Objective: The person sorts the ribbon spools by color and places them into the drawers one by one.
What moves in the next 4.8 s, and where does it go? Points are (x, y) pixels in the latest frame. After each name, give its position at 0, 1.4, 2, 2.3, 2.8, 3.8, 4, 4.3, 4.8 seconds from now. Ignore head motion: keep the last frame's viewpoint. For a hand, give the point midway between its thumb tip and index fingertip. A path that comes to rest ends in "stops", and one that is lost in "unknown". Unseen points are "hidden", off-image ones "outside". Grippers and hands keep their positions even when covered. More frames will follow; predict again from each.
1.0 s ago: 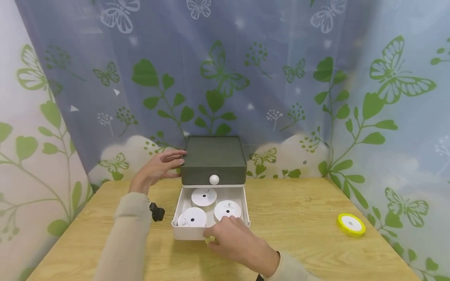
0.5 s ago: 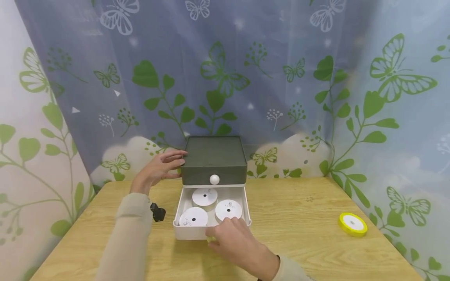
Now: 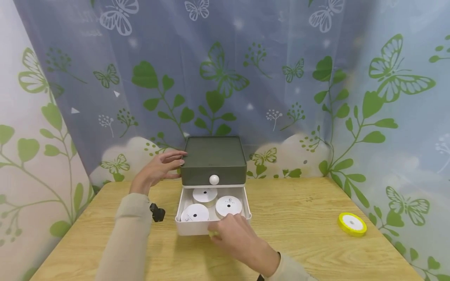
white drawer with green knob: (212, 214) (210, 204) (208, 199) (208, 197) (209, 195) (214, 194) stops
right hand: (215, 232) (218, 213) (214, 203) (213, 198) (213, 195) (215, 209) stops

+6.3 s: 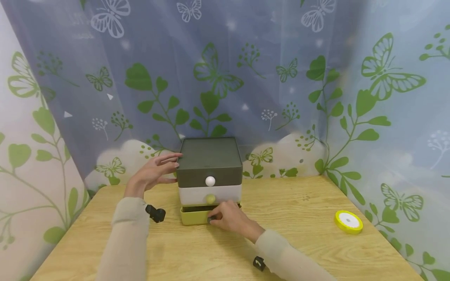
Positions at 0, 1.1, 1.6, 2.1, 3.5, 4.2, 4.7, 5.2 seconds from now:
yellow-green drawer with gray knob: (207, 215) (208, 220) (209, 223) (210, 225) (210, 229) stops
right hand: (210, 215) (211, 224) (212, 229) (212, 234) (211, 244) (210, 248) stops

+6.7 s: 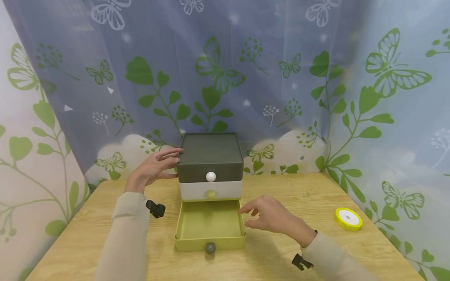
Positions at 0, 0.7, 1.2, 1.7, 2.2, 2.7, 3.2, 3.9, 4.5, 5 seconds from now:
yellow ribbon spool: (348, 219) (348, 219) (348, 219) (341, 216) (334, 214) (315, 205) (298, 202) (277, 202) (263, 206) (249, 209)
right hand: (242, 215) (297, 207) (321, 208) unknown

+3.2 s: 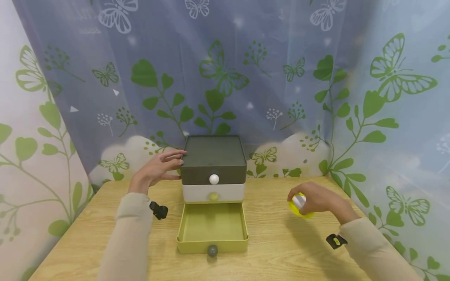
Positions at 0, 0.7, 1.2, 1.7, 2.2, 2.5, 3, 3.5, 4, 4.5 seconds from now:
yellow ribbon spool: (302, 205) (281, 205) (267, 209) (253, 211) (239, 213) (232, 214) (224, 218) (216, 222) (207, 226) (203, 225)
right hand: (292, 204) (272, 203) (259, 206) (246, 208) (232, 209) (224, 212) (216, 216) (209, 220) (201, 224) (198, 225)

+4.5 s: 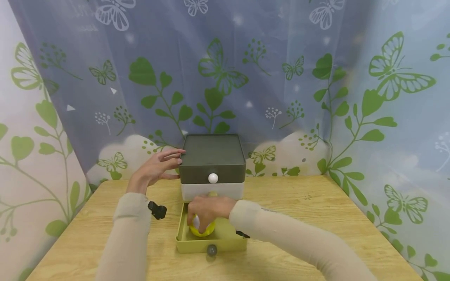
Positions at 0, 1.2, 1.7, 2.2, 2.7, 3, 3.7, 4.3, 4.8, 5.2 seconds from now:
yellow-green drawer with gray knob: (212, 229) (212, 229) (212, 229) (212, 229) (212, 229) (212, 229) (212, 228) (213, 225) (214, 222) (213, 219)
yellow ribbon spool: (202, 225) (203, 225) (203, 225) (203, 225) (203, 225) (203, 225) (203, 225) (204, 220) (205, 215) (206, 211)
right hand: (197, 225) (197, 220) (197, 218) (206, 225) (211, 238) (210, 240) (216, 250) (217, 242) (220, 235) (219, 228)

